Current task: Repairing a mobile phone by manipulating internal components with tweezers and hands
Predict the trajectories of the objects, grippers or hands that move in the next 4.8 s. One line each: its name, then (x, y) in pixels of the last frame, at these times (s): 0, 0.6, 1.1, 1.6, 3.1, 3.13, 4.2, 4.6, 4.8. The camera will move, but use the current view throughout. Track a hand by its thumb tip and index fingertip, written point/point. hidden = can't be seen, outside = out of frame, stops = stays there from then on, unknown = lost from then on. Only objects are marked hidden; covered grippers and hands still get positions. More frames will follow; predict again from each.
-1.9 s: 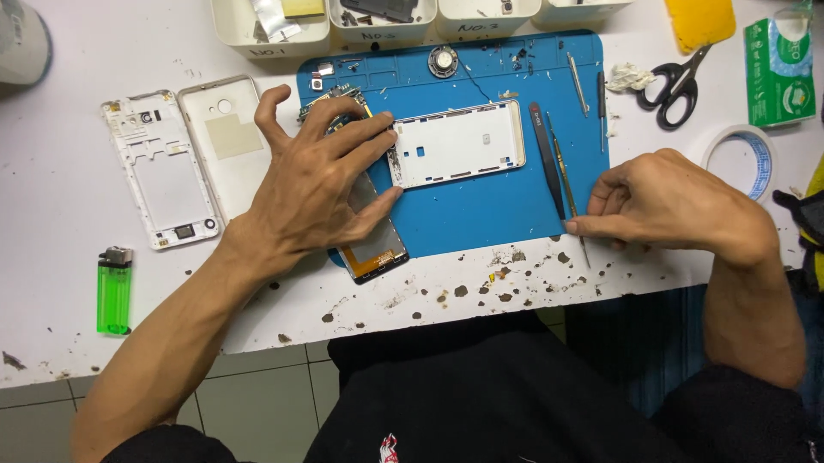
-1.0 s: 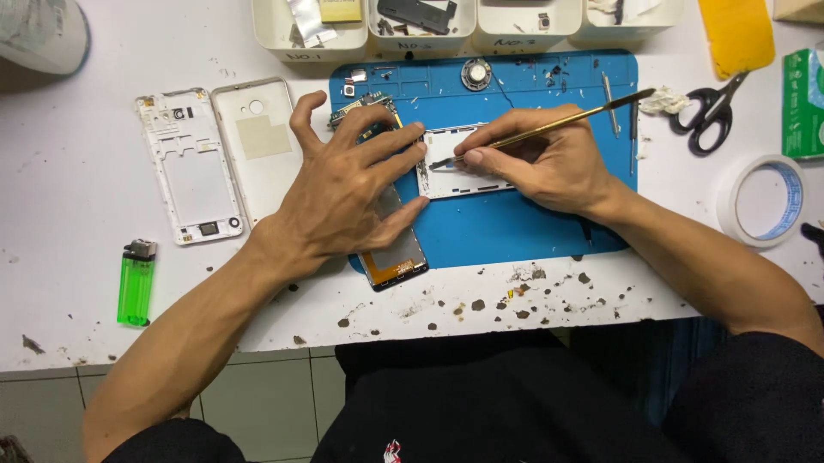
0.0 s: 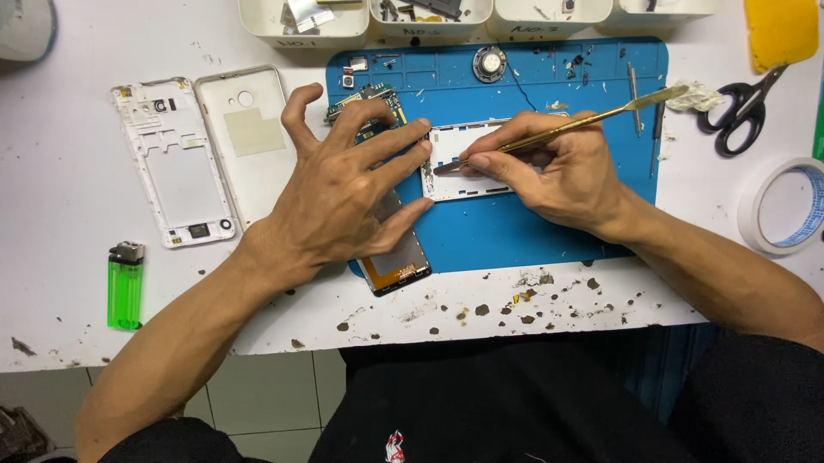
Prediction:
gold metal pry tool: (560, 130) (560, 128) (560, 120) (549, 82) (493, 79) (493, 80) (491, 81) stops
left hand: (432, 201)/(427, 147) (432, 199)/(428, 146) (432, 200)/(430, 164) (434, 200)/(420, 172) (435, 198)/(422, 168) stops
right hand: (473, 161)/(472, 153) (473, 157)/(471, 149) (474, 153)/(472, 143) (470, 127)/(473, 127) (441, 123)/(457, 111) (441, 125)/(457, 112) (441, 120)/(457, 108) (439, 125)/(457, 113) (437, 137)/(453, 120)

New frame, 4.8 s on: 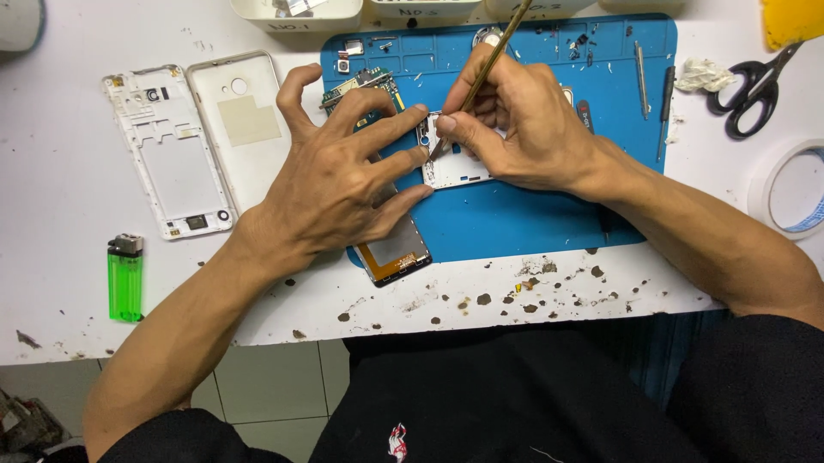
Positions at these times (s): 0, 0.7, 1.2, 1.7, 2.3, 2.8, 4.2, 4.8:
right hand: (436, 123)/(453, 105) (439, 126)/(453, 106) (437, 142)/(449, 122) (441, 132)/(456, 112) (439, 148)/(451, 128) (441, 125)/(458, 108) (438, 134)/(453, 114) (438, 138)/(453, 118)

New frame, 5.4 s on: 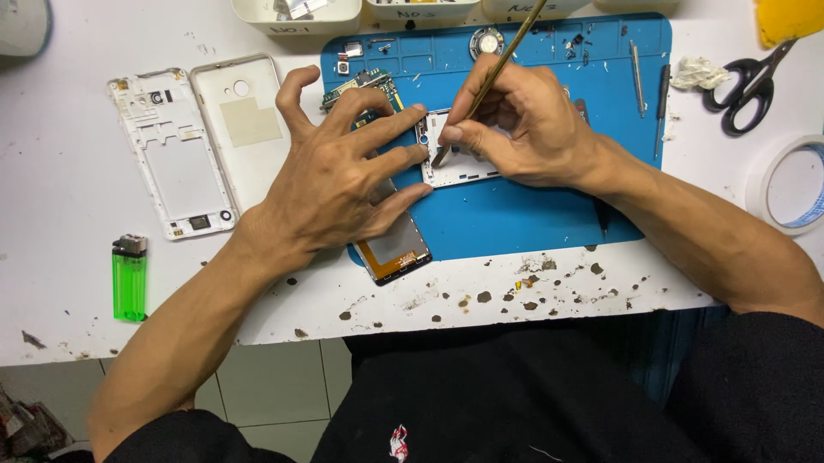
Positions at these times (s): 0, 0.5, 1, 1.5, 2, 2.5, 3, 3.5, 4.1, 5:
gold metal pry tool: (491, 77) (492, 81) (504, 68) (507, 67) (510, 63) outside (698, 44) (624, 96) (607, 127) (606, 106)
black tweezers: (592, 167) (592, 167) (592, 167) (592, 167) (592, 167) (592, 167) (592, 167) (592, 167) (592, 167) (623, 178)
white phone housing with gold trim: (493, 143) (493, 143) (493, 143) (493, 143) (493, 143) (493, 143) (493, 143) (493, 143) (493, 143) (504, 168)
left hand: (433, 187)/(422, 153) (434, 187)/(421, 152) (432, 189)/(421, 152) (433, 189)/(423, 151) (434, 189)/(423, 151) (430, 191)/(419, 155) (427, 209)/(420, 127) (403, 137)/(374, 147) (405, 134)/(394, 139) (426, 207)/(438, 117)
right hand: (440, 135)/(455, 115) (436, 150)/(448, 130) (441, 140)/(453, 117) (439, 138)/(453, 119) (441, 138)/(454, 121) outside (669, 98)/(639, 75) (617, 183)/(622, 118) (621, 203)/(620, 135) (626, 216)/(624, 190)

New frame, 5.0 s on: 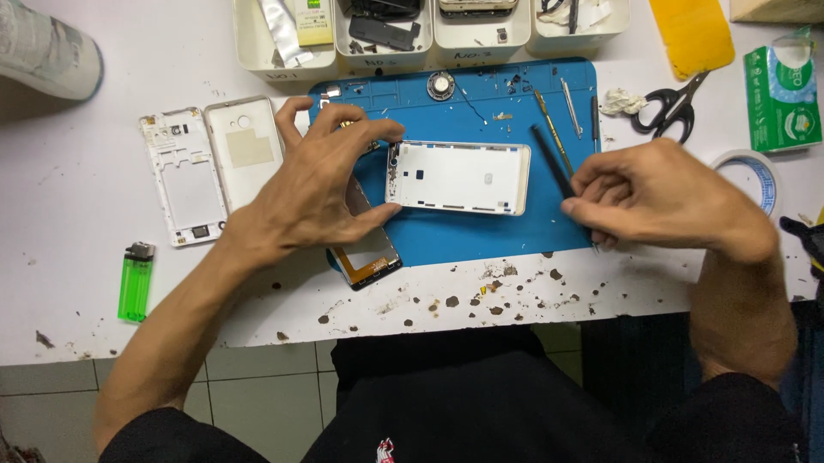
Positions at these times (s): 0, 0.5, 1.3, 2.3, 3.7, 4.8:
black tweezers: (565, 186) (577, 131) (508, 108) (504, 127) (503, 147) (506, 138)
white phone housing with gold trim: (458, 177) (439, 212) (427, 213) stops
left hand: (394, 213)/(396, 134) (371, 189)/(410, 150) (397, 177)/(424, 145) (393, 175)/(421, 146) stops
right hand: (573, 220)/(572, 200) (531, 171)/(536, 148) (464, 140)/(468, 118) (459, 146)/(464, 131) (457, 155)/(463, 142) (459, 155)/(465, 139)

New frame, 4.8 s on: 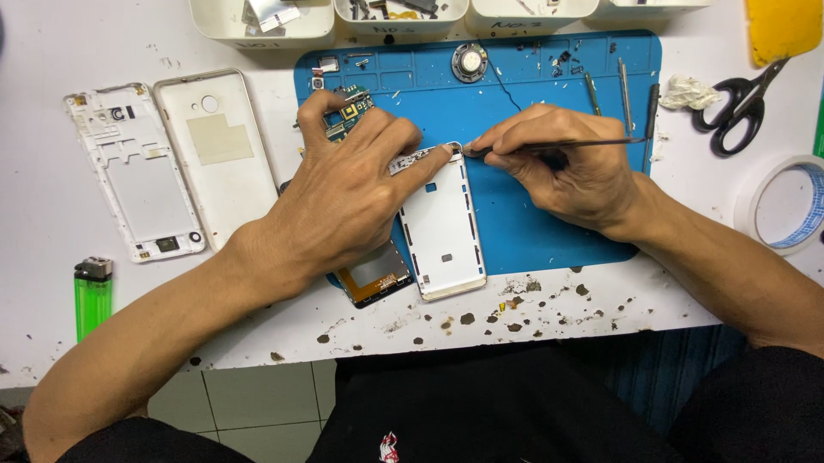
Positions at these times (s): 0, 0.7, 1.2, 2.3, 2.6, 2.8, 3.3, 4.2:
black tweezers: (551, 145) (529, 190) (507, 223) (545, 205) (535, 207) (536, 201) (559, 139) (552, 137)
left hand: (401, 173)/(444, 145) (402, 172)/(444, 146) (396, 169)/(446, 149) (402, 169)/(445, 143) (399, 171)/(445, 145) (390, 169)/(442, 147) (392, 169)/(444, 149) (420, 172)/(452, 151)
right hand: (488, 160)/(500, 145) (500, 183)/(481, 171) (472, 182)/(476, 183) (478, 183)/(479, 174) (479, 181)/(475, 169) (479, 178)/(473, 170) (485, 149)/(480, 133) (482, 149)/(470, 129)

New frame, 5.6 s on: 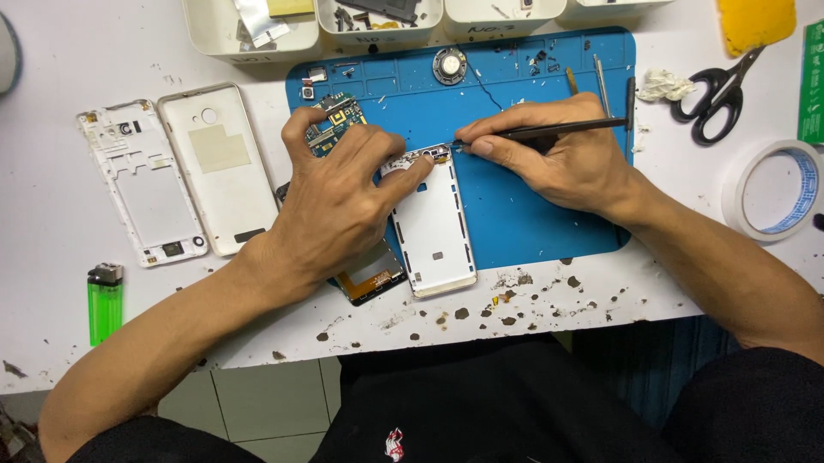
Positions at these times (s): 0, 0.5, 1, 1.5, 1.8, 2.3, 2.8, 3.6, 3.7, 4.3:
black tweezers: (541, 131) (538, 117) (540, 128) (535, 133) (534, 140) (542, 123) (520, 120) (511, 157) (513, 157) (520, 138)
left hand: (413, 171)/(429, 161) (396, 167)/(424, 163) (398, 166)/(427, 162) (401, 165)/(425, 163) (398, 164)/(424, 162) (416, 165)/(421, 163) (414, 163)/(422, 161) (406, 165)/(424, 164) stops
right hand: (474, 146)/(465, 128) (470, 130)/(456, 126) (475, 145)/(463, 132) (469, 144)/(457, 133) (470, 155)/(460, 140) (476, 151)/(481, 124) (454, 145)/(455, 130) (449, 164)/(450, 145) (450, 162)/(456, 149) (453, 157)/(455, 142)

